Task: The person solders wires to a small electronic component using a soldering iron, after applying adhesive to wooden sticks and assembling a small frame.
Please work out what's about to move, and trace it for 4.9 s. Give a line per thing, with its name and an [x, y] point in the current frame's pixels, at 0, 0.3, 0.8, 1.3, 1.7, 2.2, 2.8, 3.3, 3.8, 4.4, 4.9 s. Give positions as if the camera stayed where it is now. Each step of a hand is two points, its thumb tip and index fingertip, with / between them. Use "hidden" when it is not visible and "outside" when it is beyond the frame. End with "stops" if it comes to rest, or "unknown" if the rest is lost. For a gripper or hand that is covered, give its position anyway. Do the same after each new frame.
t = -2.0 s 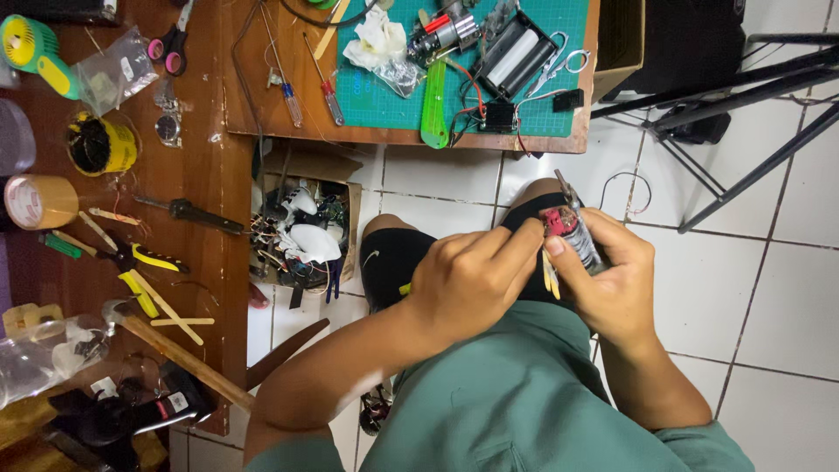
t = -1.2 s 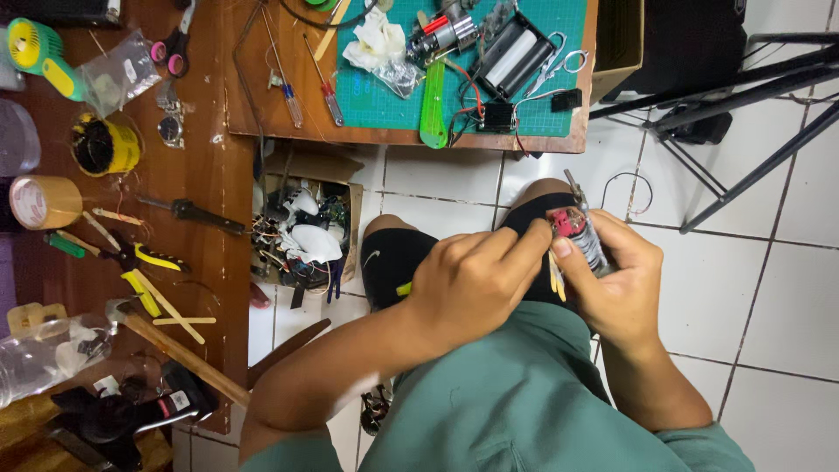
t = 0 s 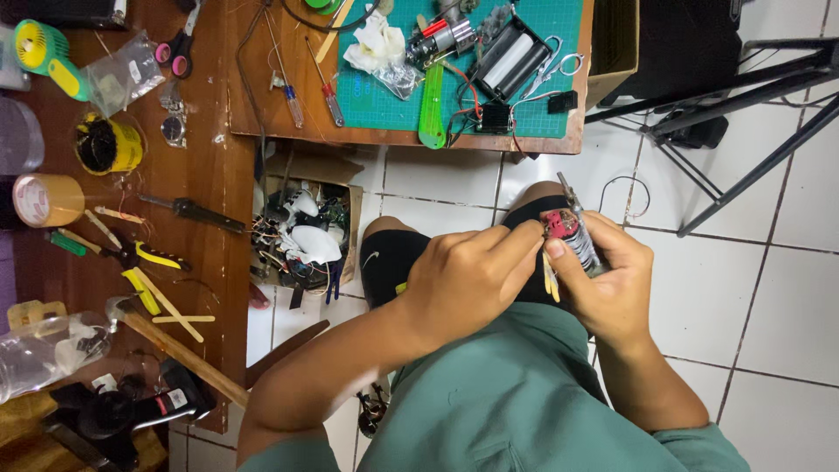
neon yellow-green utility knife: [401, 287] [400, 287] [406, 286] [538, 228] [476, 258] [408, 290] [400, 282] stops
left hand: [533, 252]/[537, 229] [535, 254]/[539, 230] [539, 253]/[543, 224] [535, 238]/[527, 239] [544, 250]/[527, 248] [548, 253]/[540, 229] [541, 256]/[538, 230] [543, 257]/[535, 233] [530, 255]/[532, 234] [540, 256]/[531, 238] [540, 255]/[530, 242]
right hand: [548, 240]/[552, 231] [550, 239]/[552, 231] [554, 235]/[555, 223] stops

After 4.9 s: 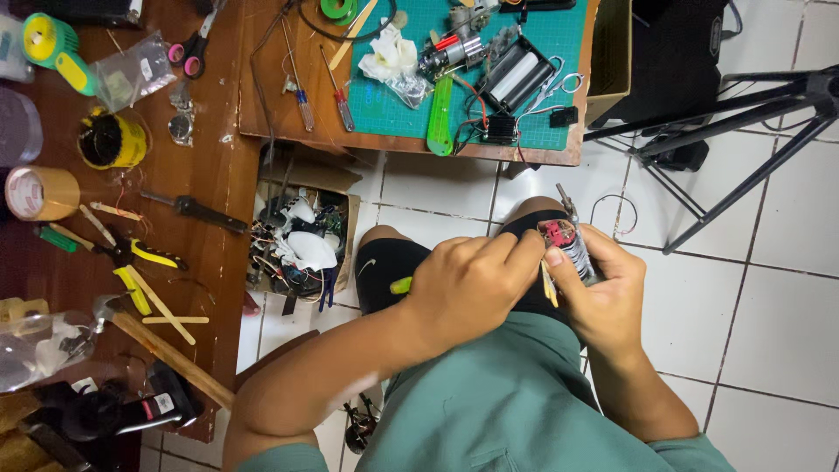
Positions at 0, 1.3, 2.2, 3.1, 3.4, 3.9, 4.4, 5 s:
small red motor assembly with wooden sticks: [564, 244] [567, 237] [512, 236] [397, 190] [386, 164] [382, 145] [387, 115] [387, 120]
neon yellow-green utility knife: [401, 285] [399, 282] [386, 297] [338, 182] [323, 146] [326, 98] [332, 96] [322, 111]
left hand: [535, 263]/[527, 250] [536, 260]/[524, 253] [488, 258]/[475, 244] [344, 188]/[343, 185] [297, 110]/[301, 105] [316, 78]/[297, 63] [322, 95]/[305, 75] [402, 163]/[385, 130]
right hand: [548, 249]/[547, 234] [551, 242]/[550, 227] [506, 239]/[507, 229] [404, 199]/[404, 192] [395, 173]/[391, 162] [399, 145]/[397, 130] [405, 113]/[415, 97] [444, 113]/[428, 77]

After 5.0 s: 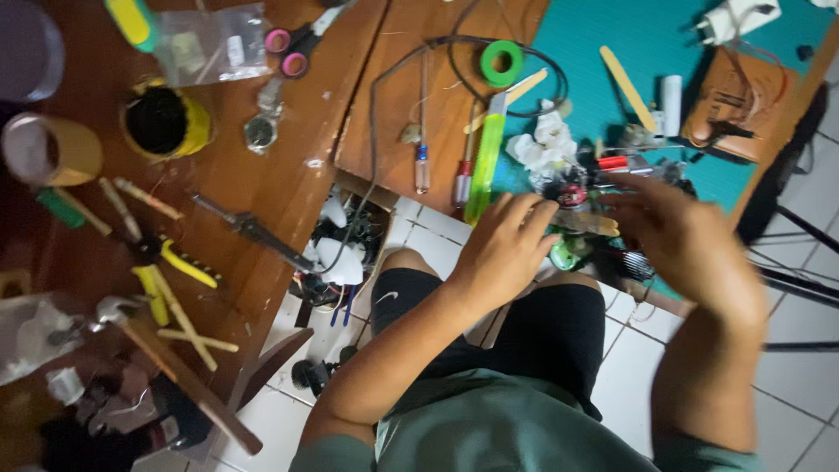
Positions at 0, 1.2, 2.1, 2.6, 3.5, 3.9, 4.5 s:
soldering iron: [256, 232] [256, 232] [483, 225] stops
green solder wire spool: [501, 63] hidden [689, 248] [671, 241] [662, 235] [659, 234] [655, 232]
left hand: [555, 241]/[554, 206] [240, 234]/[251, 232] [468, 236]/[464, 218] stops
right hand: [624, 213]/[620, 172] [680, 101]/[651, 101] [647, 226]/[665, 215] [632, 223]/[646, 213] [627, 220]/[641, 209] [624, 218]/[638, 208] [621, 218]/[635, 206]

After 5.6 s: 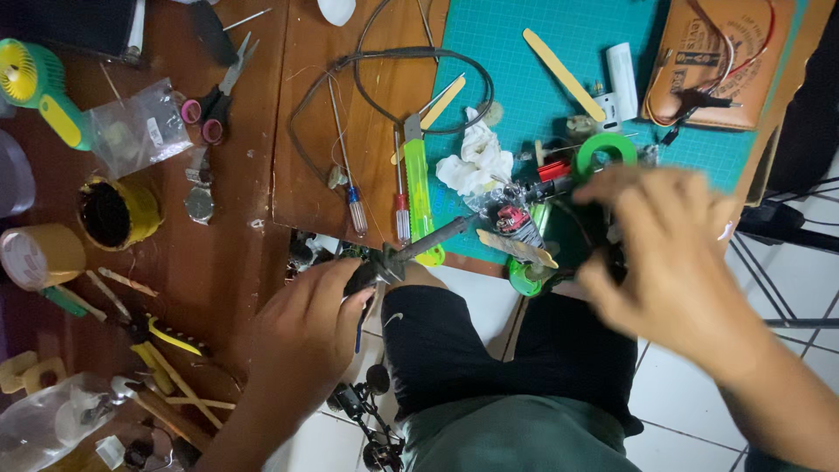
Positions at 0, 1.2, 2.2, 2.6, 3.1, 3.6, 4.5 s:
small red motor assembly with wooden sticks: [514, 227] [501, 248] [495, 249] stops
soldering iron: [387, 262] [384, 288] stops
left hand: [367, 289]/[355, 264] [344, 312]/[355, 285] [355, 313]/[358, 288] [352, 314]/[355, 288] [357, 314]/[356, 287] [350, 314]/[353, 288] [349, 315]/[354, 286]
right hand: [585, 256]/[584, 190] [508, 269]/[517, 240] [505, 272]/[513, 243] stops

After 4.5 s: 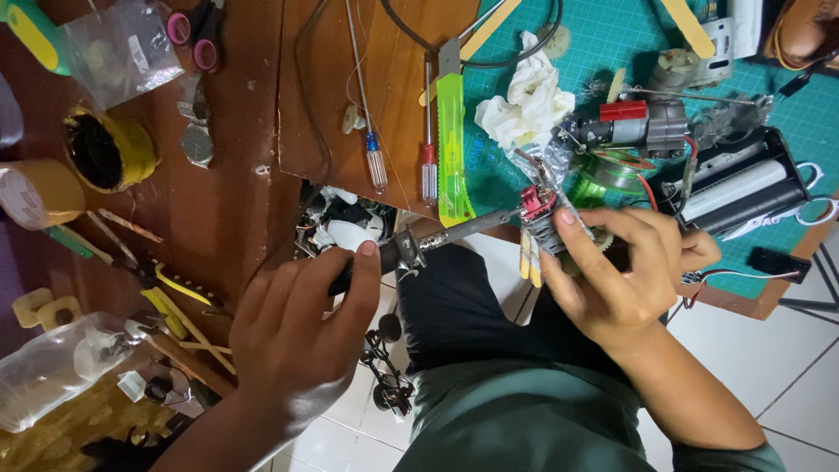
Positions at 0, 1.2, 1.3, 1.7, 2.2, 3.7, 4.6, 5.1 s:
soldering iron: [405, 252] [415, 264] stops
left hand: [364, 278]/[372, 246] [367, 290]/[373, 254] [373, 290]/[377, 255] [374, 292]/[377, 255] [372, 292]/[375, 254] [375, 290]/[380, 257] [376, 286]/[380, 254] [369, 285]/[379, 255]

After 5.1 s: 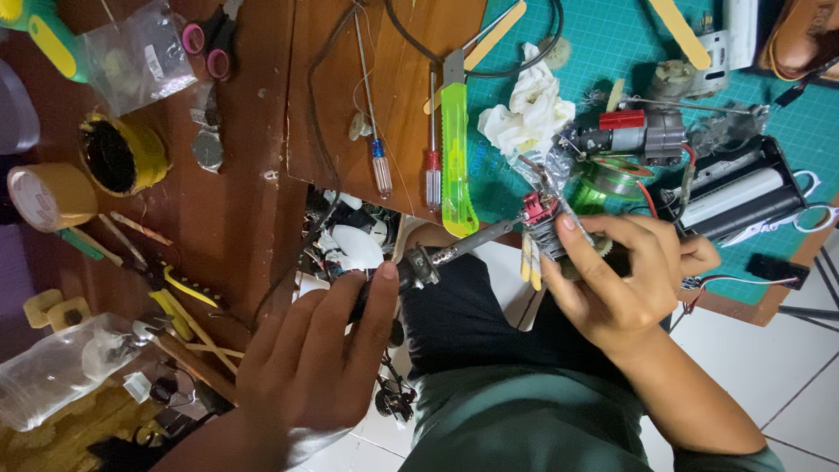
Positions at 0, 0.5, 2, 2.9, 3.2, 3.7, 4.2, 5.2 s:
small red motor assembly with wooden sticks: [541, 222] [542, 223] [555, 217] [412, 131] [390, 127] stops
soldering iron: [419, 267] [420, 268] [251, 234] [229, 195] [259, 206] [290, 204] [280, 225] [278, 248]
green solder wire spool: [613, 180] [613, 180] [613, 180] hidden hidden hidden [601, 169] [380, 185]
left hand: [373, 287]/[384, 258] [376, 292]/[386, 257] [238, 277]/[213, 247] [217, 233]/[214, 217] [243, 241]/[242, 223] [266, 232]/[285, 219] [250, 248]/[275, 230] [263, 287]/[256, 254]
right hand: [543, 250]/[562, 222] [546, 244]/[562, 218] [539, 253]/[569, 205] [381, 167]/[413, 148] [478, 210]/[473, 171] [587, 194]/[570, 128] [495, 142]/[511, 168] [175, 206]/[158, 171]

